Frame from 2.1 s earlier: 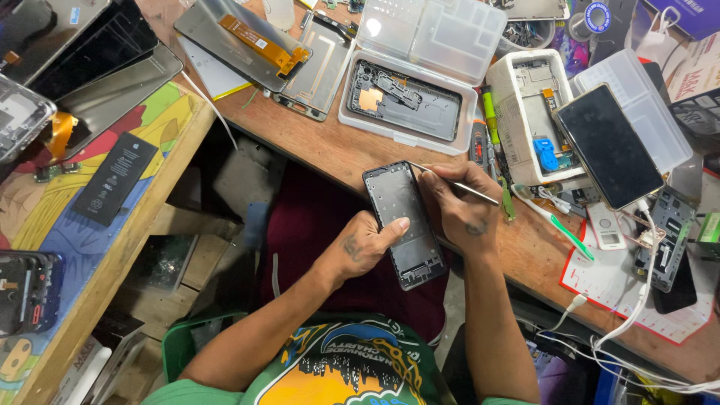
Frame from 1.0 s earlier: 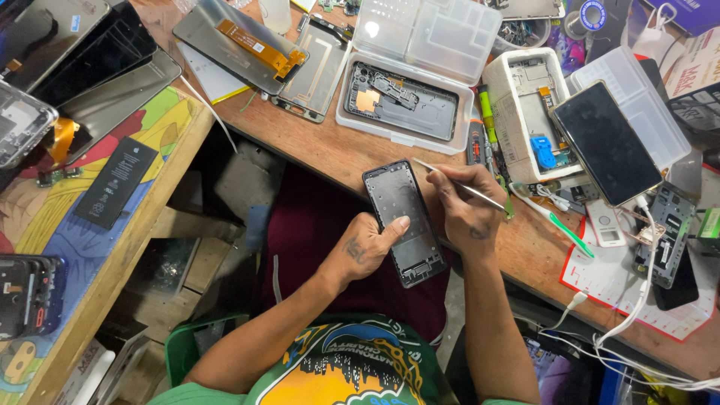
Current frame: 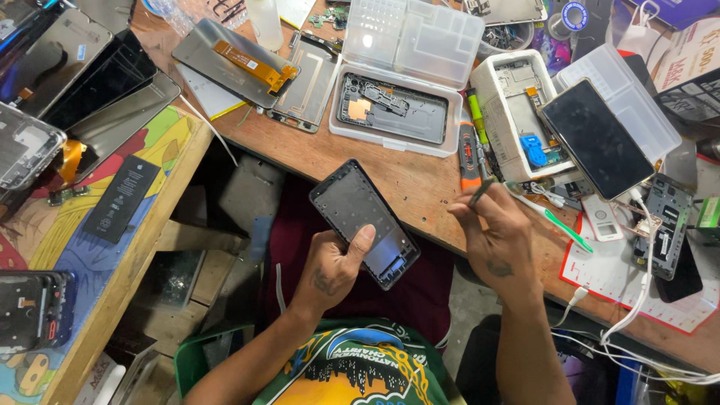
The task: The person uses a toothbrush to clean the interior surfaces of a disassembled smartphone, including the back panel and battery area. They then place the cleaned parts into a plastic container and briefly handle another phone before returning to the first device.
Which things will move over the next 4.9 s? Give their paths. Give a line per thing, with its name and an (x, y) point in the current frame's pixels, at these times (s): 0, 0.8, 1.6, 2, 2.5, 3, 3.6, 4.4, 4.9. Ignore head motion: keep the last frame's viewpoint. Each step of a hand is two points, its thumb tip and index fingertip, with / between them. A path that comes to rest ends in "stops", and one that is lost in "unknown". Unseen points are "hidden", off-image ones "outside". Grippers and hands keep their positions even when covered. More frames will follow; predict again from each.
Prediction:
black smartphone midframe: (364, 224) (372, 184) (368, 187) (362, 188) (374, 208) (378, 211) (359, 185) (323, 163) (327, 162)
metal tweezers: (474, 197) hidden (396, 166) stops
green and white toothbrush: (550, 216) (550, 216) (545, 215) (552, 232) (418, 184) (443, 206) (451, 235) (408, 247) (420, 244)
left hand: (370, 230)/(378, 243) (371, 185)/(385, 204) (390, 202)/(388, 210) (374, 203)/(386, 186) (388, 224)/(386, 183) (386, 230)/(392, 192) (369, 201)/(377, 174) (339, 166)/(361, 161) (355, 168)/(363, 152)
right hand: (453, 207)/(455, 202) (424, 206)/(424, 193) (532, 223)/(546, 211) (550, 237)/(551, 226) (419, 202)/(416, 183) (446, 222)/(444, 202) (454, 256)/(450, 232) (405, 269)/(400, 260) (418, 259)/(416, 252)

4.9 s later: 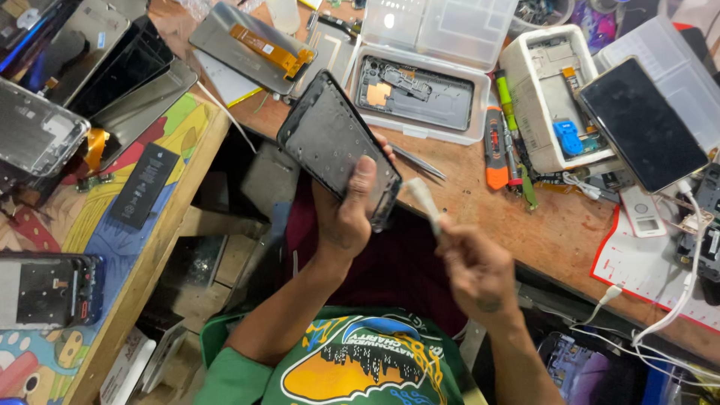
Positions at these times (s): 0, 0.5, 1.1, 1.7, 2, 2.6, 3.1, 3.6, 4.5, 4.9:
black smartphone midframe: (340, 151) (332, 198) (337, 198) (360, 154) (364, 151) (374, 159) (394, 159) (413, 152) (479, 166) (460, 167)
green and white toothbrush: (440, 234) (407, 239) (425, 268) (417, 256) (399, 256) (424, 259) (448, 264) (512, 200) (525, 221) (486, 237)
left hand: (368, 156)/(378, 139) (359, 178)/(325, 146) (362, 179)/(332, 147) (350, 151)/(387, 117) (323, 138)/(393, 123) (335, 141)/(404, 130) (342, 142)/(389, 126) (399, 167)/(412, 188) (429, 218)/(430, 223) (433, 214)/(417, 216)
right hand: (437, 250)/(436, 242) (414, 255)/(410, 230) (439, 282)/(424, 259) (426, 264)/(423, 254) (405, 264)/(404, 261) (430, 267)/(426, 262) (443, 272)/(434, 270) (475, 214)/(473, 202) (473, 220)/(478, 222) (447, 220)/(465, 218)

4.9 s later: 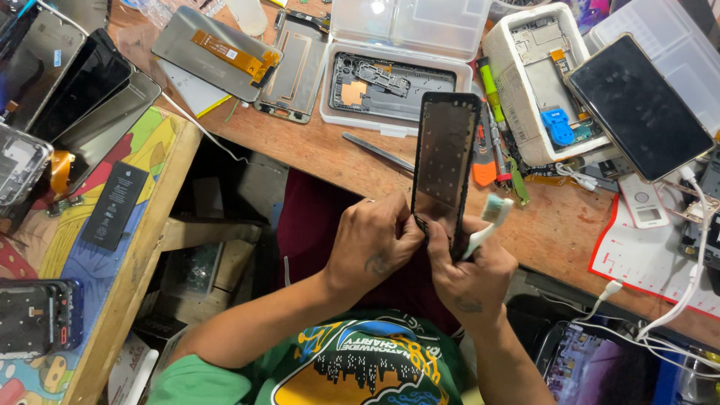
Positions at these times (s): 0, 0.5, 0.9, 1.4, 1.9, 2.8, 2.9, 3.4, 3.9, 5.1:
black smartphone midframe: (444, 169) (451, 160) (454, 162) (460, 160) (456, 169) (451, 172) (449, 174) (452, 171) (451, 178) (467, 164)
green and white toothbrush: (475, 241) (503, 211) (506, 215) (509, 212) (505, 224) (487, 234) (486, 235) (505, 221) (482, 250) (512, 220)
left hand: (418, 219)/(402, 223) (406, 221)/(395, 220) (402, 224)/(395, 221) (417, 226)/(415, 217) (410, 205)/(404, 227) (409, 217)/(398, 226) (411, 216)/(399, 225) (406, 217)/(408, 222) (412, 222)/(397, 228) (394, 214)/(389, 221)
right hand: (434, 225)/(452, 221) (453, 212)/(456, 211) (454, 214)/(460, 211) (460, 212)/(463, 211) (450, 224)/(459, 224) (437, 228)/(450, 226) (436, 229)/(451, 227) (455, 222)/(460, 224) (436, 231)/(453, 227) (463, 217)/(470, 212)

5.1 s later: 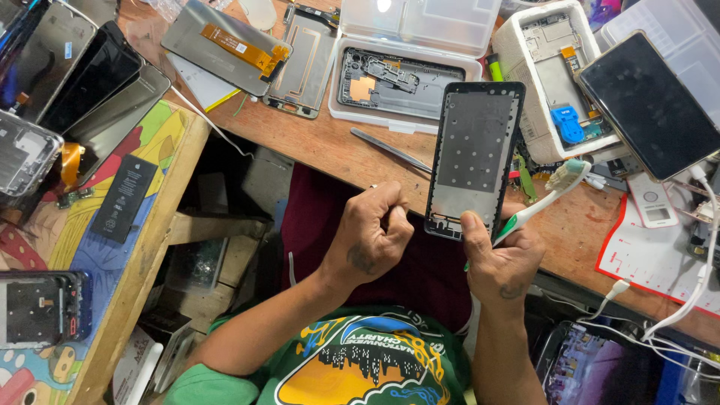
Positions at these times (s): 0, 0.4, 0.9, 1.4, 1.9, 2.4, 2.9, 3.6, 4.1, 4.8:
green and white toothbrush: (519, 218) (513, 225) (503, 236) (511, 224) (513, 222) (514, 214) (506, 231) (514, 226) (528, 210) (517, 210)
left hand: (399, 212)/(394, 218) (422, 184)/(423, 194) (425, 199)/(425, 194) (423, 224)/(427, 189) (424, 209)/(429, 192) (424, 223)/(430, 189) (429, 217)/(423, 217) (430, 216)/(425, 209) (422, 196)/(396, 220) (430, 186)/(415, 202)
right hand: (469, 215)/(476, 211) (462, 221)/(471, 213) (458, 221)/(472, 216) (464, 219)/(468, 214) (466, 218)/(473, 210) (467, 213)/(467, 205) (461, 219)/(475, 214) (468, 217)/(479, 207) (483, 210)/(484, 209) (475, 215)/(469, 212)

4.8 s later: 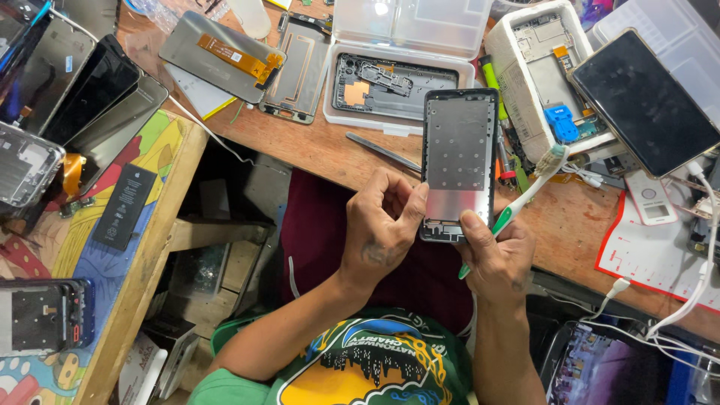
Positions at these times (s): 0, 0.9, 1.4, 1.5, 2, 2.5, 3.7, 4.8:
black smartphone midframe: (459, 165) (427, 180) (422, 183) (424, 183) (413, 186) (417, 181) (383, 197) (385, 198)
green and white toothbrush: (512, 209) (482, 229) (472, 237) (473, 235) (457, 240) (471, 228) (428, 258) (444, 250)
left hand: (425, 187)/(411, 203) (388, 118)/(387, 121) (387, 123)/(387, 117) (390, 129)/(389, 116) (376, 118)/(380, 125) (386, 142)/(378, 128) (342, 142)/(343, 141) (335, 145)/(334, 144)
right hand: (471, 215)/(465, 213) (438, 232)/(445, 229) (427, 234)/(438, 230) (429, 233)/(437, 229) (418, 235)/(432, 228) (428, 232)/(434, 227) (404, 250)/(417, 234) (404, 247)/(409, 232)

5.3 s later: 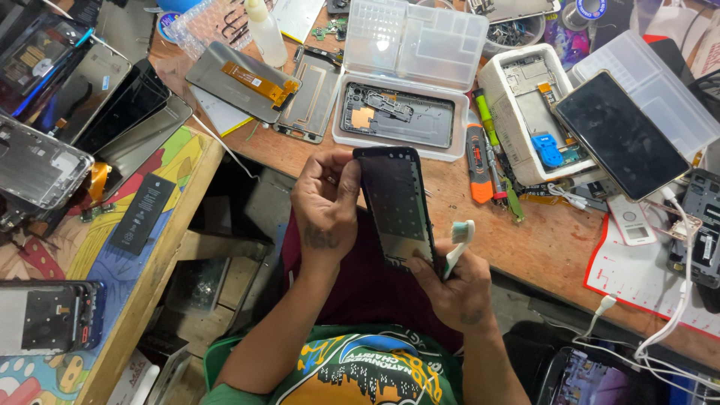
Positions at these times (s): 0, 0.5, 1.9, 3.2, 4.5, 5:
black smartphone midframe: (397, 210) (424, 192) (422, 200) (372, 237) (381, 193) (389, 162)
green and white toothbrush: (452, 258) (474, 240) (472, 256) (432, 245) (477, 221) (477, 221)
left hand: (358, 166)/(355, 161) (394, 183)/(384, 154) (388, 185)/(371, 195) (370, 282)/(390, 195) (407, 193)/(380, 184) (384, 182)/(373, 168)
right hand: (413, 261)/(420, 252) (437, 243)/(438, 236) (434, 252)/(439, 245) (420, 259)/(408, 259) (435, 256)/(440, 222) (451, 222)/(444, 206)

